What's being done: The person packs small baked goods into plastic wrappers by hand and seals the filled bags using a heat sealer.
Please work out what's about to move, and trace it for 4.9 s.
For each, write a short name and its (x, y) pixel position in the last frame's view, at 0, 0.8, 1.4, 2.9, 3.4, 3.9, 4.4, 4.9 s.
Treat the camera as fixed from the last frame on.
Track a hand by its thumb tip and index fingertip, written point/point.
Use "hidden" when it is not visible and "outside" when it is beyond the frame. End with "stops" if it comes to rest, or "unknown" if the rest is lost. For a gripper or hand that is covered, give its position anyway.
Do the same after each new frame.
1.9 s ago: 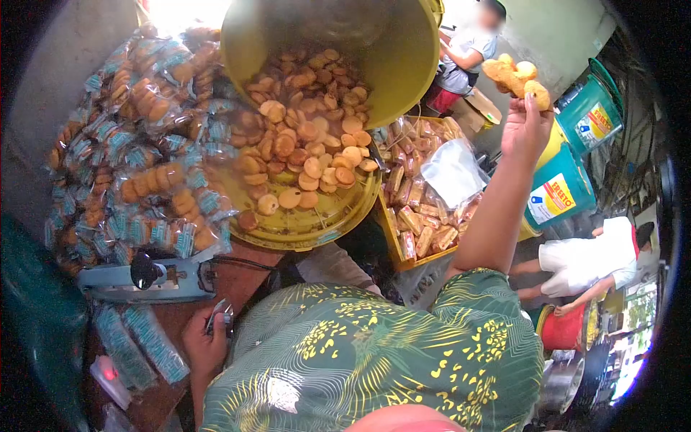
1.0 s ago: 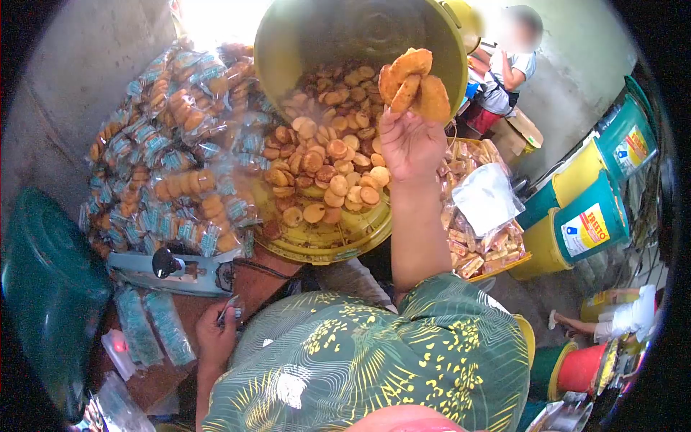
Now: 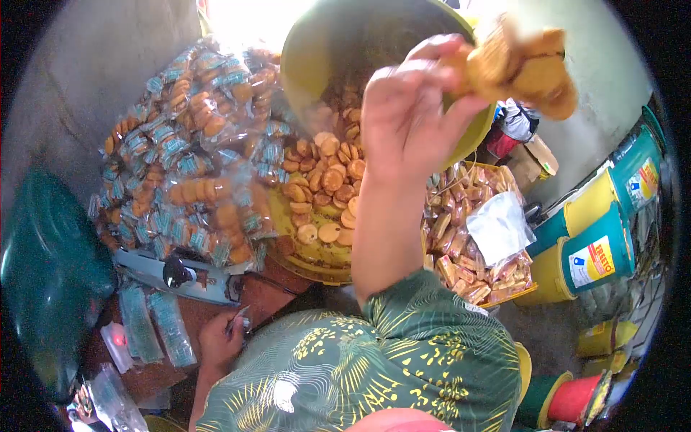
clump of round golden biscuits: (515, 68) (447, 61) (348, 132) (373, 199) (367, 210) (364, 190) (344, 205) (364, 187)
clear wrapper with teal print: (240, 322) (237, 321) (240, 319) (246, 341) (248, 337) (246, 336) (249, 331) (247, 328)
left hand: (240, 319)/(238, 315) (237, 319)/(234, 315) (238, 318)/(235, 312) (245, 329)/(240, 317) stops
right hand: (505, 113)/(471, 43) (438, 103)/(405, 52) (370, 163)/(401, 121) (378, 229)/(422, 184) (376, 230)/(410, 189) (379, 214)/(412, 171) (378, 222)/(405, 199) (410, 196)/(415, 180)

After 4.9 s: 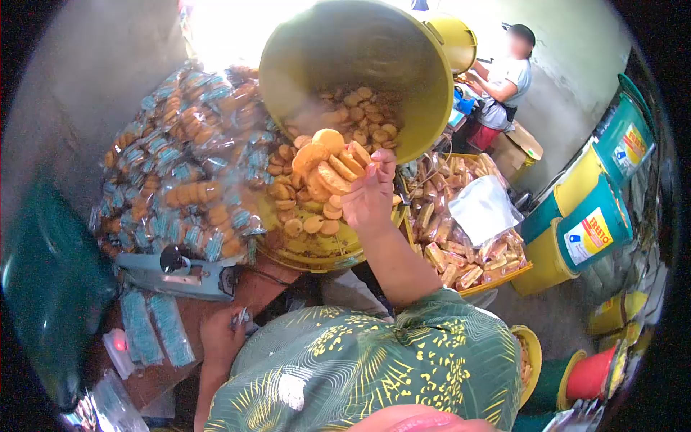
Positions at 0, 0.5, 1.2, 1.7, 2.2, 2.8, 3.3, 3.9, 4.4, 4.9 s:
clump of round golden biscuits: (330, 165) (450, 123) (446, 109) (405, 146) (401, 94) (374, 65) (341, 21) (266, 36) (277, 32) (333, 73)
right hand: (371, 168)/(375, 155) (454, 146)/(443, 103) (468, 129)/(458, 101) (448, 145)/(452, 126) (407, 134)/(450, 121) (374, 90)/(404, 69) (345, 45)/(363, 13) (266, 55)/(274, 13) (280, 54)/(300, 17) (334, 110)/(371, 73)

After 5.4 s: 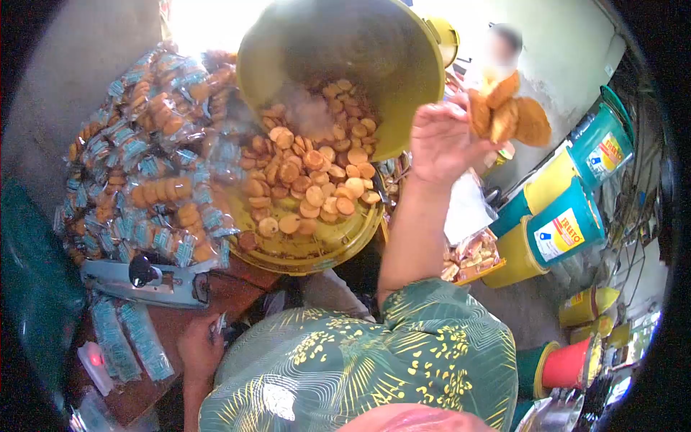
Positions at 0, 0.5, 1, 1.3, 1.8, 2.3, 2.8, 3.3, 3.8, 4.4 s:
clump of round golden biscuits: (505, 112) (510, 90) (413, 99) (279, 210) (272, 208) (267, 209) (261, 208) hidden hidden hidden
clear wrapper with teal print: (219, 325) (217, 326) (214, 325) (227, 306) (243, 291) (245, 296) stops
left hand: (218, 334)/(215, 319) (215, 328)/(212, 316) (215, 325)/(211, 315) (217, 305)/(220, 294) (242, 295)/(246, 280) (244, 302)/(248, 286) (239, 307)/(244, 287) (240, 304)/(243, 288) (241, 304)/(244, 287) (235, 291)/(237, 285)
right hand: (506, 153)/(484, 90) (471, 129)/(456, 65) (415, 140)/(393, 81) (302, 221)/(306, 187) (292, 225)/(287, 198) (285, 222)/(279, 201) (270, 214)/(269, 192) (291, 186)/(292, 165) (291, 171)/(290, 164) (276, 201)/(270, 181)

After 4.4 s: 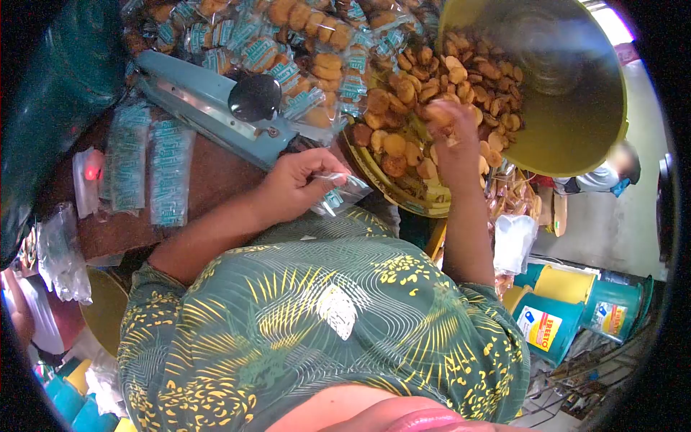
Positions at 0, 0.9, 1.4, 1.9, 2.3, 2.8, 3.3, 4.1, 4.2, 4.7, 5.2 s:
clear wrapper with teal print: (340, 193) (319, 193) (361, 186) (342, 184) (348, 177) (332, 159) (337, 177) (307, 165) (303, 162) (298, 174) (269, 208)
small stack of round biscuits: hidden (426, 115) (388, 175) (350, 164) (349, 166) (323, 163) (324, 181) (301, 189) (299, 189) (290, 191) (257, 220)
few round golden biscuits: hidden hidden hidden hidden (386, 112) (398, 106) (373, 151) (310, 149) (304, 152) (304, 162) (269, 195)
left hand: (338, 183)/(343, 177) (318, 172)/(318, 165) (356, 184)/(365, 151) (359, 203)/(357, 140) (352, 212)/(360, 170) (335, 192)/(337, 147) (339, 211)/(344, 170) (332, 188)/(324, 140) (329, 185)/(317, 134) (315, 211)/(318, 167) (228, 157)/(284, 156)
right hand: (429, 125)/(438, 104) (421, 145)/(419, 118) (407, 188)/(403, 158) (358, 197)/(371, 178) (386, 120)/(394, 106) (408, 109)/(405, 93) (376, 155)/(362, 133) (317, 135)/(318, 119) (306, 145)/(312, 125) (318, 141)/(304, 84) (298, 142)/(314, 75)

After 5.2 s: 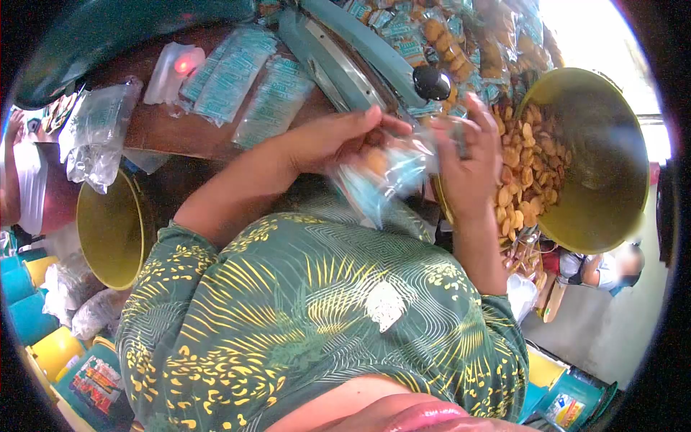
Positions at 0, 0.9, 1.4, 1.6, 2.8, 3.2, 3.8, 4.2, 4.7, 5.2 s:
clear wrapper with teal print: (383, 173) (320, 109) (324, 107) (326, 111) hidden hidden hidden hidden hidden hidden
small stack of round biscuits: (367, 178) (307, 122) (309, 119) (314, 122) hidden hidden hidden hidden hidden hidden
few round golden biscuits: (389, 162) (328, 105) (335, 101) (338, 102) hidden hidden hidden hidden hidden hidden
left hand: (379, 113)/(407, 138) (335, 99)/(342, 97) (336, 94)/(345, 89) (339, 103)/(337, 88) (523, 354)/(533, 332) (493, 376)/(502, 351) (261, 91)/(258, 80) outside outside (215, 375)/(217, 345)
right hand: (433, 132)/(467, 92) (403, 81)/(389, 48) (401, 89)/(382, 54) (402, 89)/(385, 57) (494, 151)/(502, 136) (497, 125)/(505, 114) (479, 177)/(495, 164) (482, 180)/(497, 167) (482, 181)/(494, 167) (481, 175)/(495, 163)

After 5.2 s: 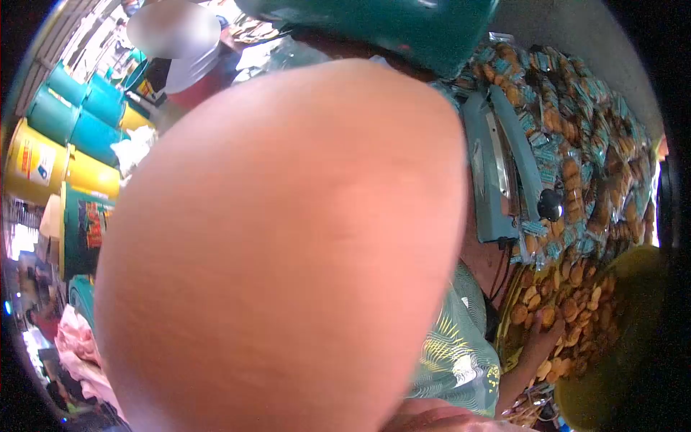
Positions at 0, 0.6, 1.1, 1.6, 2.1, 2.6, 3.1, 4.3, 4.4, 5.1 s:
clear wrapper with teal print: (424, 111) (424, 111) (424, 111) (424, 111) (424, 111) (429, 113) (559, 185) (527, 308) (529, 311) (536, 305)
left hand: (280, 291)/(305, 274) (368, 290)/(379, 275) (321, 309)/(334, 301) (341, 365)/(355, 366) (451, 133)/(446, 122) (441, 141)/(441, 136) (532, 182)/(544, 159) (511, 297)/(516, 296) (511, 300)/(518, 301) (515, 293)/(524, 294)
right hand: (543, 312)/(558, 308) (538, 314)/(556, 312) (541, 313)/(556, 311) (541, 316)/(556, 312) (541, 315)/(559, 310) (544, 319)/(558, 315) (547, 315)/(565, 302) (546, 335)/(558, 329) (543, 317)/(559, 308) (544, 320)/(550, 309)

